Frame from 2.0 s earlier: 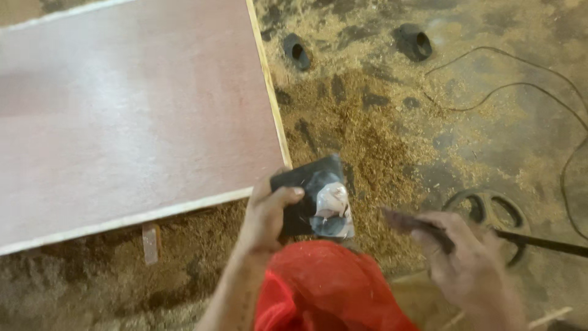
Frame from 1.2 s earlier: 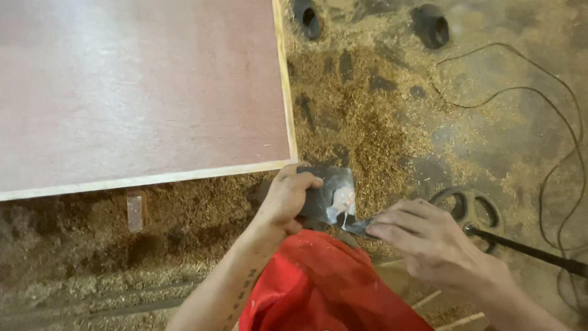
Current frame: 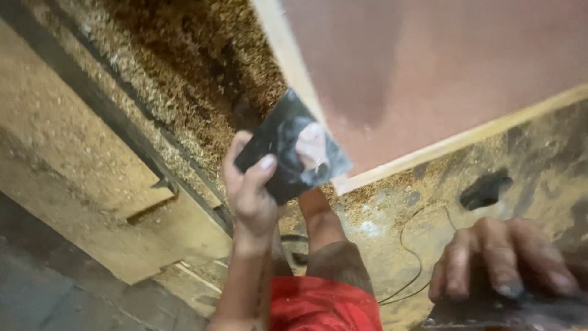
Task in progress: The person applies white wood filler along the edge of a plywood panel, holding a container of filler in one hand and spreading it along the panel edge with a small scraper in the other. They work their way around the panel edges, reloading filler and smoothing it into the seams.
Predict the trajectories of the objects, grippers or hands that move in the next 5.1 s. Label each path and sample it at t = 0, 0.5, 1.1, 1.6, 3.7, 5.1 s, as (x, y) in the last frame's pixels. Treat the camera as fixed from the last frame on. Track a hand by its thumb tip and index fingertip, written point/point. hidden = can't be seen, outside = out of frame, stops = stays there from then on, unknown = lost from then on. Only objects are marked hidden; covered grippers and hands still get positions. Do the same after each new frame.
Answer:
dark square plate with filler: (294, 149) (246, 175) (260, 179) (292, 180) hidden (360, 158)
small metal scraper: (501, 311) (409, 193) (396, 170) (398, 154) hidden (404, 136)
left hand: (268, 161)/(264, 154) (224, 187)/(224, 181) (240, 190)/(237, 183) (270, 193)/(271, 180) (394, 127)/(379, 105) (353, 157)/(350, 148)
right hand: (584, 301)/(561, 288) (414, 228)/(408, 203) (372, 197)/(369, 185) (381, 178)/(373, 166) (457, 161)/(461, 148) (409, 137)/(415, 131)

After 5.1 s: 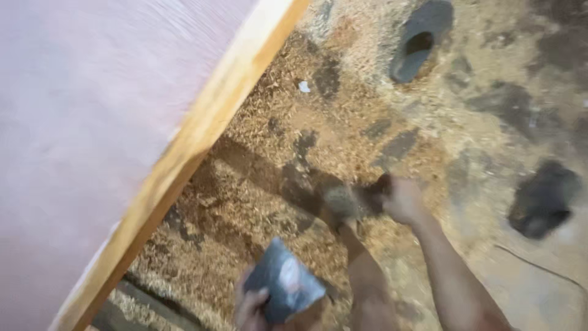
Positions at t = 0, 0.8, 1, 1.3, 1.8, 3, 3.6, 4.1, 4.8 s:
dark square plate with filler: (284, 281) (314, 284) (297, 289) outside outside outside outside outside outside
small metal scraper: (370, 196) (401, 285) (434, 276) (404, 296) hidden (243, 83) (254, 158) (188, 160) (111, 263)
left hand: (260, 290)/(261, 270) (277, 300)/(271, 275) (256, 313)/(255, 288) outside outside/(145, 328) outside outside outside outside
right hand: (378, 195)/(386, 179) (431, 328)/(411, 293) (457, 301)/(434, 271) outside outside (248, 142)/(269, 119) (243, 192)/(244, 170) (189, 224)/(207, 202) (110, 294)/(129, 266)

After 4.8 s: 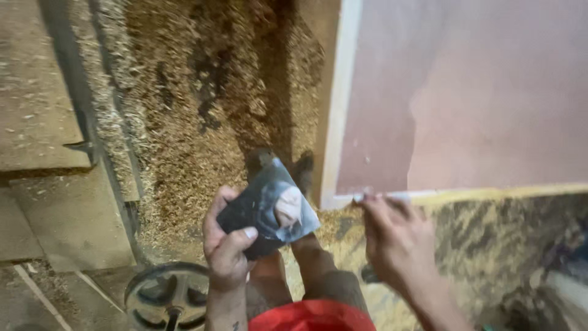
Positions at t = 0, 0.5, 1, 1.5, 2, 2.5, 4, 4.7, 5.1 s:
dark square plate with filler: (269, 211) (259, 205) (274, 211) (340, 190) (404, 169) (441, 132) (456, 138) (474, 151) (519, 186)
small metal scraper: (382, 198) (368, 186) (419, 191) (441, 203) (442, 209) (468, 209) (456, 216) (511, 202) (502, 216)
left hand: (248, 234)/(245, 204) (239, 227)/(238, 200) (253, 229)/(262, 199) (319, 207)/(326, 176) (386, 180)/(386, 150) (423, 137)/(428, 116) (435, 139)/(442, 120) (462, 154)/(471, 153) (512, 187)/(513, 170)
right hand: (371, 207)/(367, 196) (363, 205)/(354, 200) (399, 198)/(393, 194) (422, 210)/(419, 201) (420, 223)/(423, 204) (441, 214)/(441, 203) (429, 222)/(430, 208) (492, 229)/(501, 209) (486, 242)/(489, 227)

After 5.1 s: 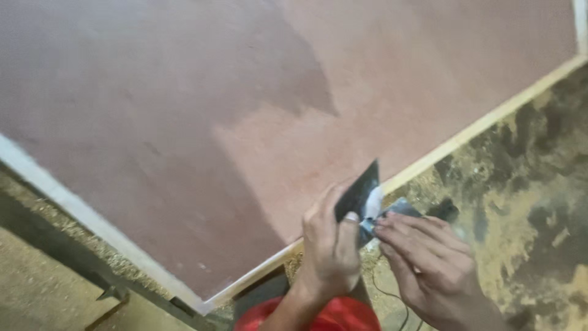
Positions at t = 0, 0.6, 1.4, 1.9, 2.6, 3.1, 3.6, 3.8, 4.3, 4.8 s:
dark square plate with filler: (361, 202) (356, 139) (418, 90) (414, 97) (415, 104) (497, 32) (492, 33) (429, 64) (387, 74) (403, 67)
small metal scraper: (393, 212) (428, 183) (455, 151) (494, 114) (541, 100) (548, 85) (550, 66) (556, 80) (503, 113) (461, 133)
left hand: (348, 212)/(357, 184) (338, 161)/(344, 137) (404, 108)/(410, 93) (399, 111)/(409, 105) (396, 120)/(404, 93) (485, 50)/(492, 41) (474, 53)/(473, 50) (410, 89)/(395, 66) (373, 95)/(373, 74) (385, 86)/(402, 69)
right hand: (386, 247)/(381, 233) (399, 206)/(396, 194) (432, 173)/(427, 159) (464, 148)/(462, 138) (505, 121)/(502, 107) (519, 113)/(517, 100) (526, 107)/(519, 90) (517, 113)/(509, 97) (483, 136)/(474, 125) (438, 169)/(431, 159)

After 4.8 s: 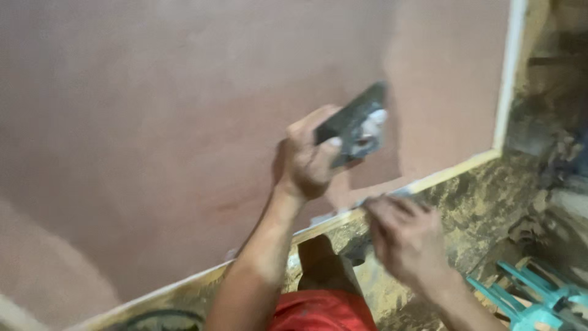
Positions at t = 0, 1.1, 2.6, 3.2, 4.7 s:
dark square plate with filler: (353, 128) (356, 140) (458, 121) (465, 121) (456, 120)
small metal scraper: (390, 197) hidden (499, 161) (453, 192) (498, 181)
left hand: (332, 141)/(352, 128) (336, 154)/(348, 144) (438, 107)/(450, 102) (442, 109)/(458, 104) (439, 105)/(449, 102)
right hand: (363, 225)/(360, 213) (365, 264)/(363, 252) (466, 181)/(467, 167) (434, 207)/(432, 196) (470, 184)/(466, 172)

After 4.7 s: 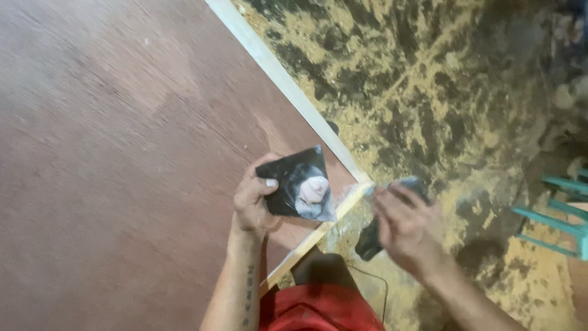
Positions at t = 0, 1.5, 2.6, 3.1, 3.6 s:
dark square plate with filler: (297, 185) (300, 182) outside outside outside
small metal scraper: (401, 192) (405, 178) (575, 183) outside outside
left hand: (271, 181)/(285, 169) (273, 176)/(288, 166) (554, 150)/(547, 120) outside outside/(561, 77)
right hand: (374, 206)/(369, 192) (384, 205)/(377, 195) outside/(571, 168) outside outside

